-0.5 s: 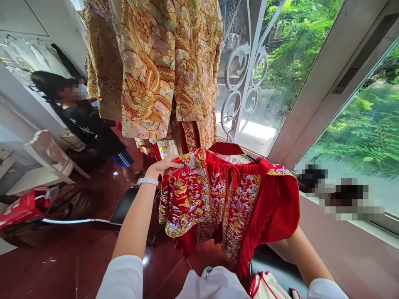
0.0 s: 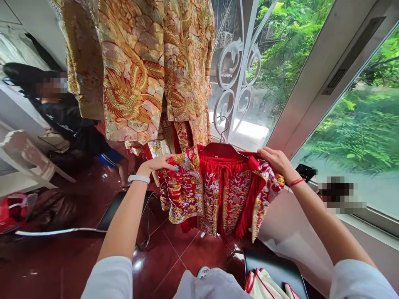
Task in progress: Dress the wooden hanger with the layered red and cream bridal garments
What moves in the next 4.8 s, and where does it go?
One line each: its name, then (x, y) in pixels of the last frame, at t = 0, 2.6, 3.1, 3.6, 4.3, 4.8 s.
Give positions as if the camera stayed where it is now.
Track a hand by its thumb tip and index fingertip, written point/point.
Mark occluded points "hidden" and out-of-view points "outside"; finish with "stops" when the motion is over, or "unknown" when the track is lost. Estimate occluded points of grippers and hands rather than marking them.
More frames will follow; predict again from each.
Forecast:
red embroidered bridal jacket: (215, 189) (212, 187) (209, 182) (208, 183) (213, 192) (211, 185)
right hand: (260, 157)/(257, 158) (289, 200)/(281, 178) (283, 199)/(277, 180) (265, 205)/(266, 185) (225, 198)/(226, 181) (231, 202)/(233, 186)

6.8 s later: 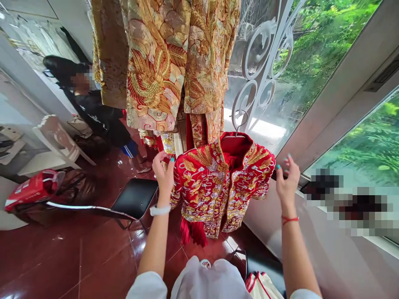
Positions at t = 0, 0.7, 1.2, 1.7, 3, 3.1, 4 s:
red embroidered bridal jacket: (221, 183) (222, 177) (228, 181) (229, 186) (230, 189) (230, 189) (230, 182)
left hand: (175, 161)/(171, 156) (180, 161)/(180, 157) (199, 219)/(197, 220) (210, 230)/(206, 228) (215, 263)/(215, 249) (215, 263)/(215, 248) (216, 250)/(215, 239)
right hand: (275, 167)/(285, 156) (272, 153)/(267, 151) (239, 219)/(242, 222) (225, 244)/(226, 241) (217, 270)/(217, 255) (217, 269)/(217, 255) (218, 252)/(219, 245)

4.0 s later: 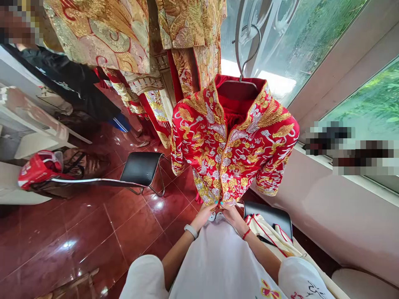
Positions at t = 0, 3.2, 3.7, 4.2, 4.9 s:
right hand: (220, 205)/(220, 200) (220, 204)/(221, 207) (217, 202)/(220, 208) (218, 192)/(220, 198) (223, 179)/(225, 185)

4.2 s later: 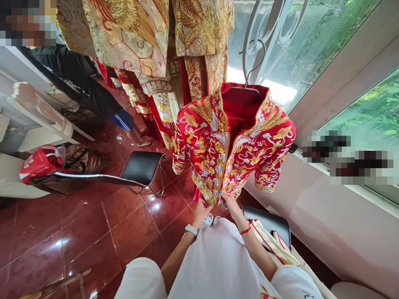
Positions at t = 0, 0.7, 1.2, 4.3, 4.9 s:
red embroidered bridal jacket: (229, 148) (229, 145) (229, 146) (237, 145) (228, 150)
left hand: (215, 205)/(210, 202) (221, 189)/(221, 190) (223, 178)/(223, 178) (193, 176)/(192, 176) (194, 186)/(191, 189)
right hand: (219, 193)/(221, 199) (224, 180)/(226, 186) (226, 165)/(229, 171) (240, 184)/(241, 185) (239, 189)/(242, 194)

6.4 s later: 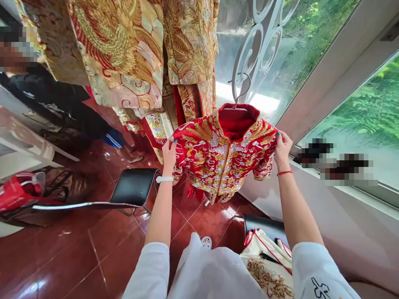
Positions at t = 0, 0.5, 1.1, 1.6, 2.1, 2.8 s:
wooden hanger with black arms: (302, 277) (302, 277) (310, 284) (257, 224) (245, 194) (256, 117)
left hand: (177, 139)/(178, 135) (225, 174)/(230, 162) (224, 226)/(224, 210) (215, 237)/(210, 221) (195, 214)/(191, 220) (192, 129)/(190, 140)
right hand: (279, 133)/(273, 133) (307, 232)/(306, 228) (325, 296)/outside (299, 253)/(286, 243) (262, 188)/(259, 169) (266, 62)/(258, 65)

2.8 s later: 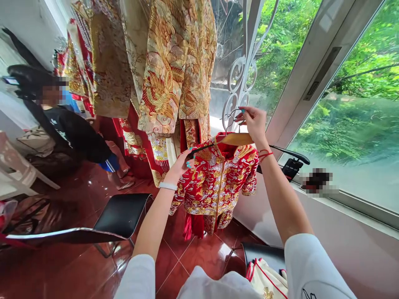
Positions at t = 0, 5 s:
wooden hanger with black arms: (239, 140) (223, 143)
cream skirt with red trim: (267, 283) (255, 227)
left hand: (194, 148)/(191, 157) (215, 210)/(216, 199)
right hand: (239, 108)/(236, 110) (270, 232)/(263, 217)

